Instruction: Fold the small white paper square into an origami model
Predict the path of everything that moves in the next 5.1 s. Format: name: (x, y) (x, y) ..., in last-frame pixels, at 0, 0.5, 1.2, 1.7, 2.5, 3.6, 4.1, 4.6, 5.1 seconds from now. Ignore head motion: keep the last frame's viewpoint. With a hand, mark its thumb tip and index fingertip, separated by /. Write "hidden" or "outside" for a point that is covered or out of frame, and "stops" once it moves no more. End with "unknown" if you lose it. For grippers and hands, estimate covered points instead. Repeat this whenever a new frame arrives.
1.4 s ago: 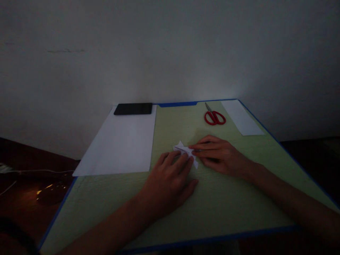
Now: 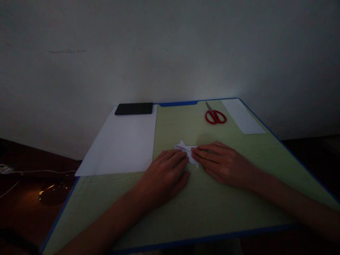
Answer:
left hand: (187, 173)/(192, 162) (187, 173)/(191, 162) (189, 168)/(191, 151) (185, 167)/(185, 150) (184, 166)/(180, 146) (175, 151)/(177, 153) (176, 152)/(177, 155) (175, 150)/(177, 152) (178, 152)/(181, 153)

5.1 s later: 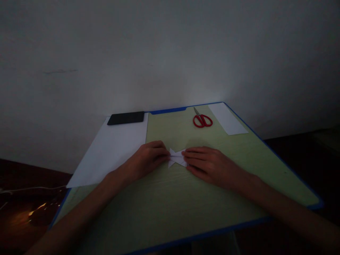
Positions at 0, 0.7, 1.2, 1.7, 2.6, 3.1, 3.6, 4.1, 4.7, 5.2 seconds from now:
left hand: (168, 158)/(171, 158) (168, 158)/(171, 159) (168, 159)/(170, 160) (164, 164)/(171, 158) (164, 157)/(166, 160) (167, 156)/(165, 161) (165, 164)/(167, 165) (161, 170)/(166, 164) (179, 158)/(184, 156) (180, 159)/(186, 155)

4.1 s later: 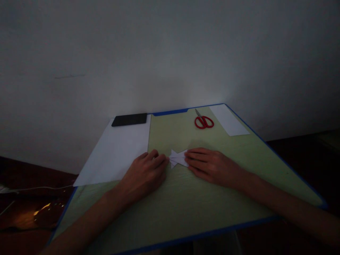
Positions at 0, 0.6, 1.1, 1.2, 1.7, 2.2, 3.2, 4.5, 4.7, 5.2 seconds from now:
left hand: (163, 169)/(168, 163) (182, 158)/(187, 156) (182, 158)/(188, 155) (182, 158)/(187, 156) (183, 160)/(188, 157) (182, 160)/(187, 158) (181, 162)/(189, 158) (180, 167)/(192, 159) (179, 167)/(191, 160) (180, 167)/(189, 160)

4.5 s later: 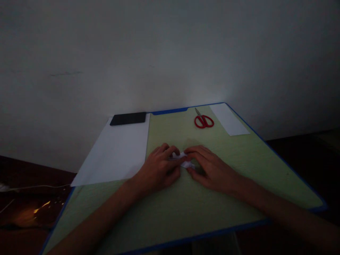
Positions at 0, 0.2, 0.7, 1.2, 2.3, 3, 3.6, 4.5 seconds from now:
left hand: (179, 168)/(191, 160) (178, 167)/(190, 160) (179, 167)/(188, 161) (184, 162)/(186, 160) (184, 162)/(188, 154) (186, 152)/(186, 154) stops
right hand: (190, 169)/(184, 160) (189, 169)/(184, 160) (192, 171)/(183, 162) (193, 172)/(185, 167) (194, 173)/(186, 166) stops

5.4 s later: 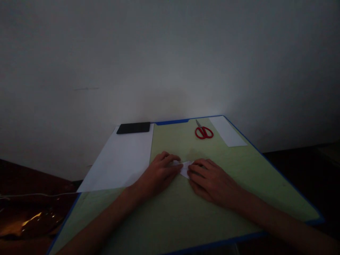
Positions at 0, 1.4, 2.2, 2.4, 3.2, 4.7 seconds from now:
small folded white origami paper: (184, 169) (182, 168) (181, 168) (181, 167) (182, 170) (182, 158)
left hand: (178, 171)/(185, 167) (181, 186)/(186, 170) (170, 181)/(179, 166) (168, 182)/(176, 164) (180, 166)/(173, 165) (181, 154)/(178, 156)
right hand: (191, 182)/(187, 178) (193, 182)/(185, 176) (192, 183)/(185, 176) (192, 182)/(185, 176) (191, 183)/(186, 177) (185, 152)/(186, 159)

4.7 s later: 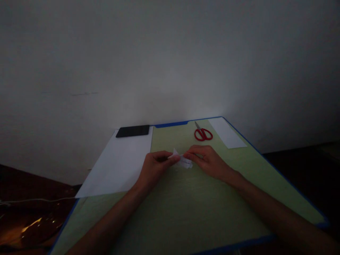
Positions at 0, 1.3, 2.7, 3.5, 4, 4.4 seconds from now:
small folded white origami paper: (181, 161) (184, 160) (184, 166) (185, 172) stops
left hand: (180, 157)/(178, 159) (177, 154)/(177, 156) (180, 157)/(180, 157) (183, 160)/(184, 159) stops
right hand: (184, 155)/(186, 162) (185, 155)/(186, 157) (185, 155)/(183, 150) (186, 158)/(187, 161) stops

